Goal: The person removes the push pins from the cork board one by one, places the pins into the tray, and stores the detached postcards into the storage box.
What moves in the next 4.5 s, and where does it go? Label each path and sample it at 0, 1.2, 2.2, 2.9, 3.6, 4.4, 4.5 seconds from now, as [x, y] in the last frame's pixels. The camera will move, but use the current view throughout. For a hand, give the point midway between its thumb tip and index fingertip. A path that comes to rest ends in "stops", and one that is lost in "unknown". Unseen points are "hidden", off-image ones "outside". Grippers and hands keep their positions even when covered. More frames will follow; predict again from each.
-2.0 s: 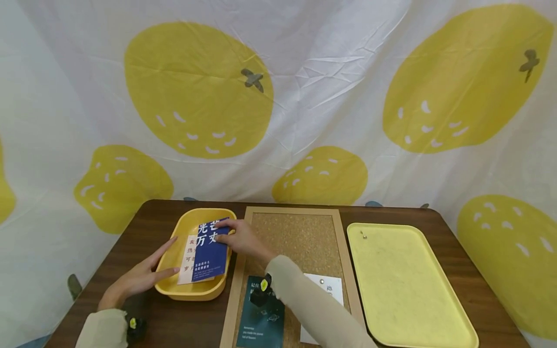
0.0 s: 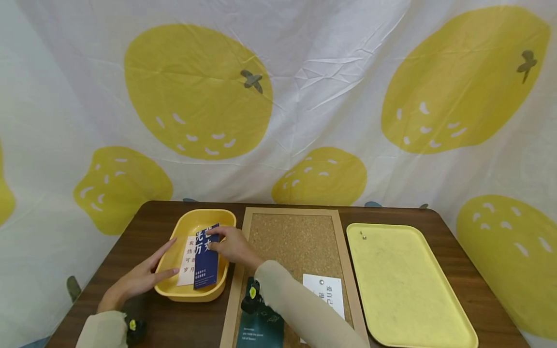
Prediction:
blue postcard with white characters: [206, 257] [201, 263] [196, 267] stops
right hand: [214, 236] [215, 235] [217, 235] [221, 233] [239, 241] [257, 258] [259, 260]

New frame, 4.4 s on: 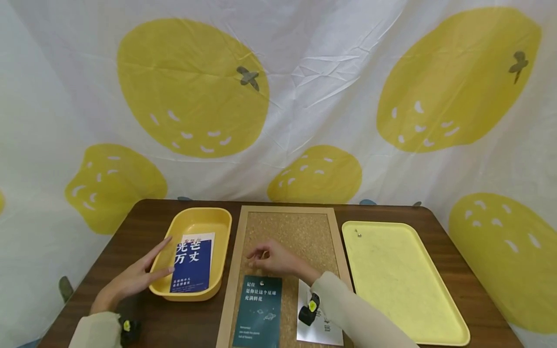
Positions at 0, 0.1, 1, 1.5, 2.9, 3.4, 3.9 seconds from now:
right hand: [253, 257] [255, 259] [263, 273] [264, 275] stops

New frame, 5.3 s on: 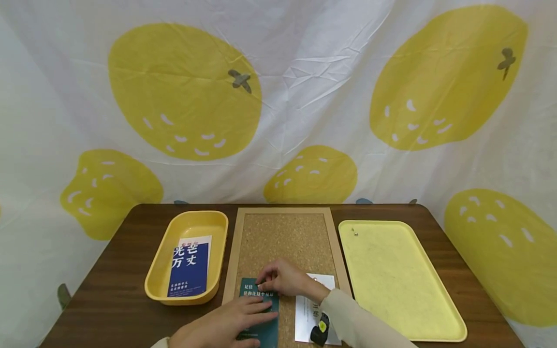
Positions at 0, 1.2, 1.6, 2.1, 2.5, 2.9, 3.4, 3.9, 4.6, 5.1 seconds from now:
small metal push pin: [259, 285] [259, 285] [258, 285] [259, 284] [258, 282] [258, 281] [260, 280] [265, 274] [282, 262] [298, 254]
right hand: [262, 280] [263, 280] [263, 280] [263, 279] [264, 278] [263, 277] [265, 275] [271, 269] [288, 257] [301, 250]

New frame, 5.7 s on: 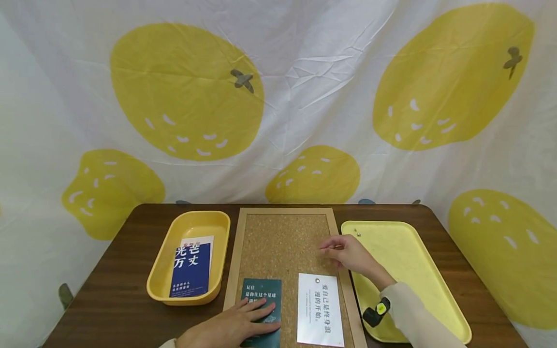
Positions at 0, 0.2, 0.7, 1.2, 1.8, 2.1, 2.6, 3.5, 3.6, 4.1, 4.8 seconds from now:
small metal push pin: [319, 249] [326, 248] [343, 247] [353, 247] [356, 249] [357, 250] [357, 250] [355, 251] [355, 251] hidden hidden
right hand: [322, 247] [328, 245] [343, 244] [352, 243] [357, 244] [356, 244] [356, 244] [356, 243] [355, 243] [344, 244] [320, 251]

